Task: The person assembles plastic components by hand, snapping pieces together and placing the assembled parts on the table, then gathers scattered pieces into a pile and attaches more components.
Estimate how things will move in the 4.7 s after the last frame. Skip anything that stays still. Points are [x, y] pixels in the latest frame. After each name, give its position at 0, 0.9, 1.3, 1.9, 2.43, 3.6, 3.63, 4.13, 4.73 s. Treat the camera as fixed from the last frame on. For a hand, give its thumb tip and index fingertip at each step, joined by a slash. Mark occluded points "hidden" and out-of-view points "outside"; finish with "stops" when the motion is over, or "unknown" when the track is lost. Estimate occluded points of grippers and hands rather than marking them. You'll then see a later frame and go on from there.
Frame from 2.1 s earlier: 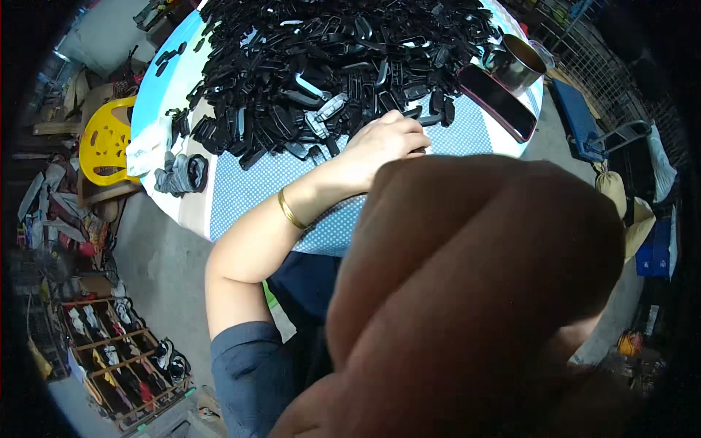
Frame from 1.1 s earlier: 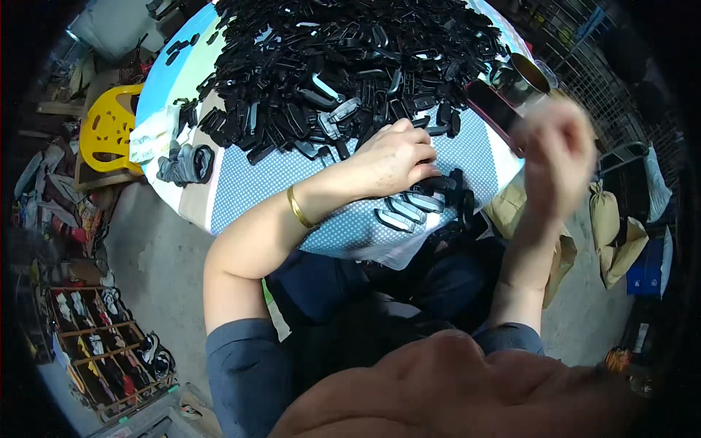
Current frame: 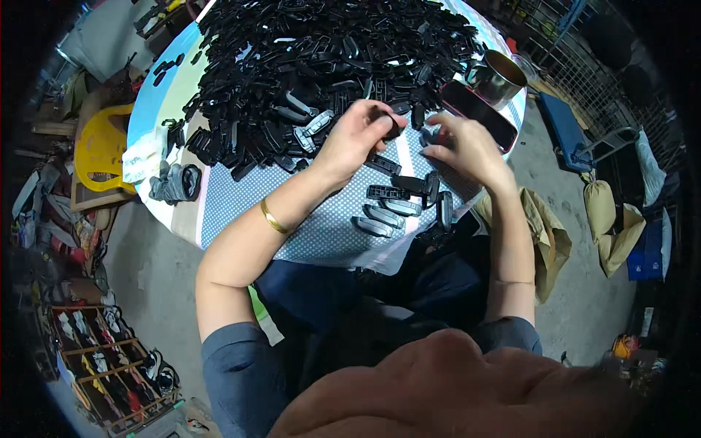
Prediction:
black plastic clip: [388, 127] [397, 126] [398, 124] [392, 130] [397, 192] [387, 197] stops
left hand: [387, 120]/[392, 111] [394, 139]/[395, 116] [386, 116]/[396, 102] [383, 109]/[396, 106] [410, 185]/[407, 174] [394, 131]/[398, 108] [396, 133]/[400, 108] [391, 125]/[395, 107] [378, 114]/[389, 103]
right hand: [429, 147]/[429, 118] [413, 129]/[406, 125] [400, 132]/[407, 125] [391, 148]/[394, 134] [428, 115]/[429, 109] [422, 111]/[409, 105] [423, 110]/[409, 105] [399, 125]/[406, 112] [395, 150]/[395, 131]

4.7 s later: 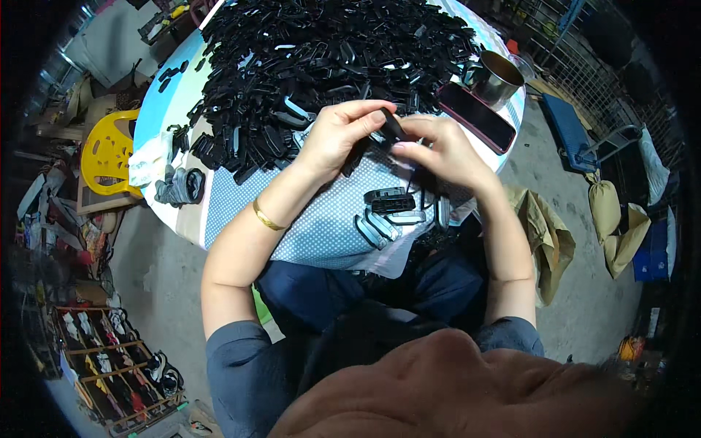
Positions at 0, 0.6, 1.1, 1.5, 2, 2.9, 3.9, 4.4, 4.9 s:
black plastic clip: [391, 127] [390, 185] stops
black plastic clip: hidden [378, 110] [369, 106] [386, 113] [390, 116] [386, 141] hidden hidden hidden
black plastic clip: hidden hidden hidden hidden hidden hidden [366, 97] [368, 109] [387, 110]
left hand: [377, 116]/[389, 106] [379, 115]/[386, 106] [368, 107]/[369, 91] [376, 120]/[380, 101] [377, 120]/[383, 102] [385, 124]/[392, 111] [366, 98]/[360, 88] [364, 105]/[364, 96] [378, 117]/[378, 104]
right hand: [395, 152]/[395, 133] [394, 117]/[388, 110] [397, 133]/[400, 130] [402, 114]/[392, 110] [403, 114]/[392, 108] [401, 136]/[392, 116] [371, 147]/[372, 125] [404, 121]/[398, 112] [392, 122]/[394, 95]

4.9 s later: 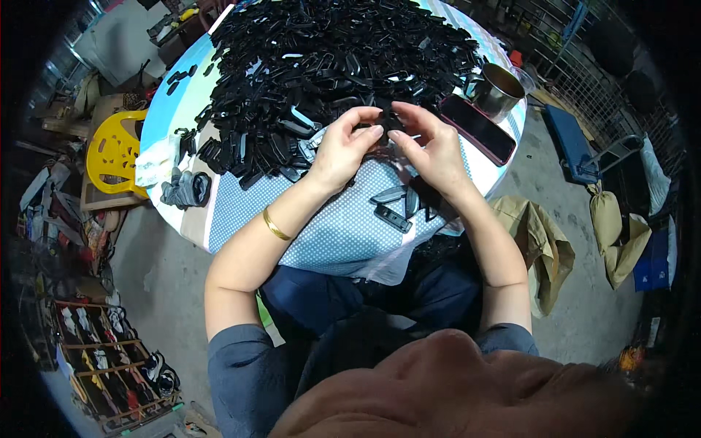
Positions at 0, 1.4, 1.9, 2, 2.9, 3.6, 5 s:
black plastic clip: [387, 122] hidden [387, 185] stops
black plastic clip: hidden hidden [393, 132] [395, 134] [405, 153] [394, 129] [412, 258]
small black plastic insert: hidden hidden hidden hidden [400, 78] [402, 108] hidden
left hand: [378, 128]/[379, 115] [396, 164]/[398, 139] [390, 140]/[386, 128] [391, 135]/[396, 125] [405, 161]/[405, 148] [391, 134]/[393, 121] [388, 303]/[402, 256]
right hand: [392, 133]/[394, 106] [420, 122]/[417, 111] [400, 136]/[405, 130] [393, 144]/[394, 133] [403, 86]/[397, 66] [414, 106]/[402, 99] [414, 276]/[419, 252]

